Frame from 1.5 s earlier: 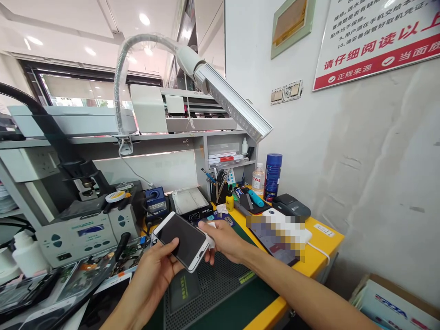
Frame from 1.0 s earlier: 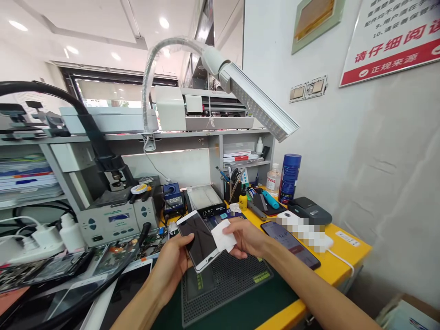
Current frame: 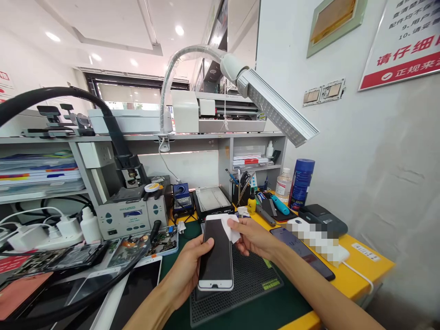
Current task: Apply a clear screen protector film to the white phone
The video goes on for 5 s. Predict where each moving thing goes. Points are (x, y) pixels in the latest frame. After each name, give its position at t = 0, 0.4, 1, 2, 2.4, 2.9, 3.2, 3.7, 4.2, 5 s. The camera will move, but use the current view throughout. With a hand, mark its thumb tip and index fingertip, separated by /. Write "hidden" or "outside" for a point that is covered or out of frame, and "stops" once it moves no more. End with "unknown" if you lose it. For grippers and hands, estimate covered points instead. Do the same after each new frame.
white smartphone: (216, 253) (216, 258) (202, 230) (204, 235) (202, 231) (207, 249) (212, 257) (211, 251) (199, 233) (220, 272)
white cleaning wipe: (232, 227) (234, 229) (226, 244) (229, 237) (228, 240) (219, 258) (227, 229) (232, 230) (221, 253) (225, 255)
left hand: (218, 238)/(222, 233) (221, 243)/(224, 240) (193, 226)/(192, 226) (195, 225)/(194, 228) (196, 228)/(197, 225) (209, 231)/(211, 230) (216, 234)/(219, 228) (213, 234)/(213, 241) (190, 223)/(190, 224) (216, 237)/(214, 241)
right hand: (227, 220)/(229, 234) (227, 219)/(229, 233) (221, 236)/(222, 243) (226, 221)/(220, 249) (222, 226)/(219, 247) (216, 249)/(219, 277) (226, 221)/(224, 236) (227, 220)/(227, 229) (220, 242)/(223, 247) (219, 239)/(224, 255)

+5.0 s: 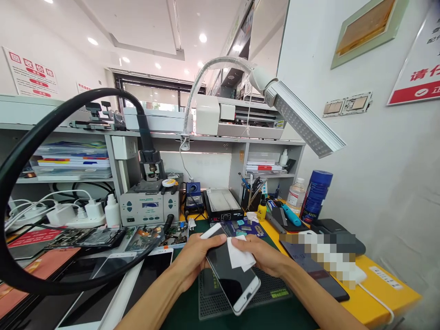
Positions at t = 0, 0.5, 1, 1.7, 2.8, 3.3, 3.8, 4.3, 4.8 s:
white smartphone: (230, 271) (235, 298) (209, 225) (204, 232) (210, 238) (212, 235) (203, 233) stops
white cleaning wipe: (240, 254) (237, 252) (242, 239) (255, 226) (269, 254) (263, 252) stops
left hand: (229, 236)/(226, 241) (244, 263)/(249, 265) (201, 212)/(212, 218) (205, 224)/(210, 220) (215, 227)/(219, 228) (204, 218)/(221, 221) (197, 217)/(211, 214) (189, 216)/(209, 212) (193, 218)/(210, 213)
right hand: (231, 239)/(234, 256) (227, 243)/(231, 261) (235, 228)/(235, 240) (248, 216)/(249, 224) (264, 247)/(262, 249) (261, 223)/(259, 222) (208, 257)/(210, 228) (200, 260)/(203, 234) (203, 261)/(205, 236)

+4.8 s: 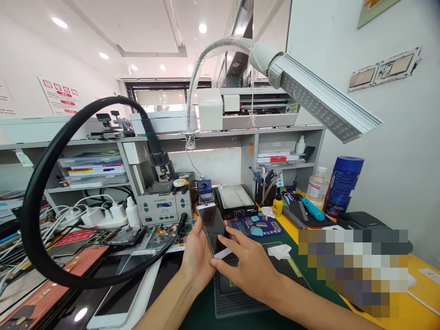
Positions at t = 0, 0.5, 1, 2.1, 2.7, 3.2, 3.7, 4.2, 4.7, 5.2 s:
white smartphone: (214, 230) (215, 230) (215, 229) (216, 224) (214, 219) stops
left hand: (204, 217)/(221, 212) (206, 217)/(221, 211) (205, 215)/(222, 212) (221, 229)/(221, 207) stops
right hand: (216, 260)/(217, 235) (216, 260)/(218, 237) (218, 258)/(219, 235) (224, 245)/(221, 227) (225, 243)/(221, 227) (226, 243)/(221, 225) (225, 239)/(219, 227) (223, 236)/(219, 225) (223, 236)/(219, 226) (225, 235)/(221, 221)

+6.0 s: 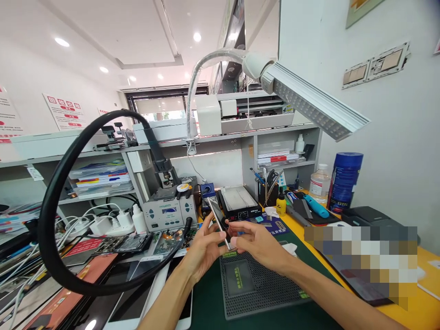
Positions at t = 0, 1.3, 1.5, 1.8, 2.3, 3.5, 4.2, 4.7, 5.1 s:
white smartphone: (218, 223) (218, 221) (217, 231) (235, 261) (239, 286) stops
clear black-edged screen protector: (223, 218) (230, 216) (239, 207) (244, 204) (243, 204) (220, 227) stops
left hand: (226, 233)/(220, 209) (222, 229)/(218, 211) (220, 232)/(221, 220) (242, 256)/(241, 250) (231, 256)/(226, 264) (199, 221)/(200, 223) (199, 223)/(203, 218) stops
right hand: (231, 240)/(226, 224) (241, 220)/(235, 215) (249, 212)/(243, 209) (254, 207)/(247, 206) (253, 209)/(246, 204) (236, 250)/(227, 226) (235, 252)/(225, 233) stops

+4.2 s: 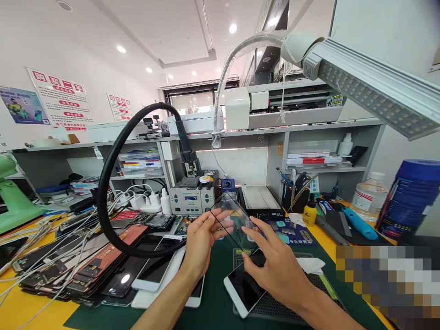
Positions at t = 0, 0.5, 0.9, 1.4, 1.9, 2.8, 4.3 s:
clear black-edged screen protector: (235, 223) (234, 224) (235, 224) (236, 225) (232, 227) (238, 240) (257, 276)
left hand: (216, 214)/(221, 211) (217, 214)/(221, 212) (218, 214)/(222, 213) (225, 214)/(223, 215) (220, 212)/(219, 215) (227, 216)/(227, 222) (245, 231)/(251, 245)
right hand: (249, 251)/(241, 230) (248, 251)/(240, 230) (247, 252)/(240, 230) (247, 254)/(239, 231) (253, 235)/(248, 225) (252, 232)/(243, 243) (253, 237)/(255, 259)

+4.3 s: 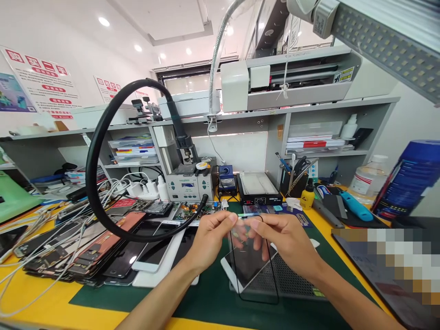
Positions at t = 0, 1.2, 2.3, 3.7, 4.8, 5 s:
clear black-edged screen protector: (252, 258) (256, 246) (269, 232) (237, 196) (251, 212) (251, 215)
left hand: (241, 215)/(247, 228) (248, 223)/(240, 249) (268, 261)/(258, 275) (246, 221)/(238, 226) (251, 242)/(239, 246) (249, 244)/(238, 248)

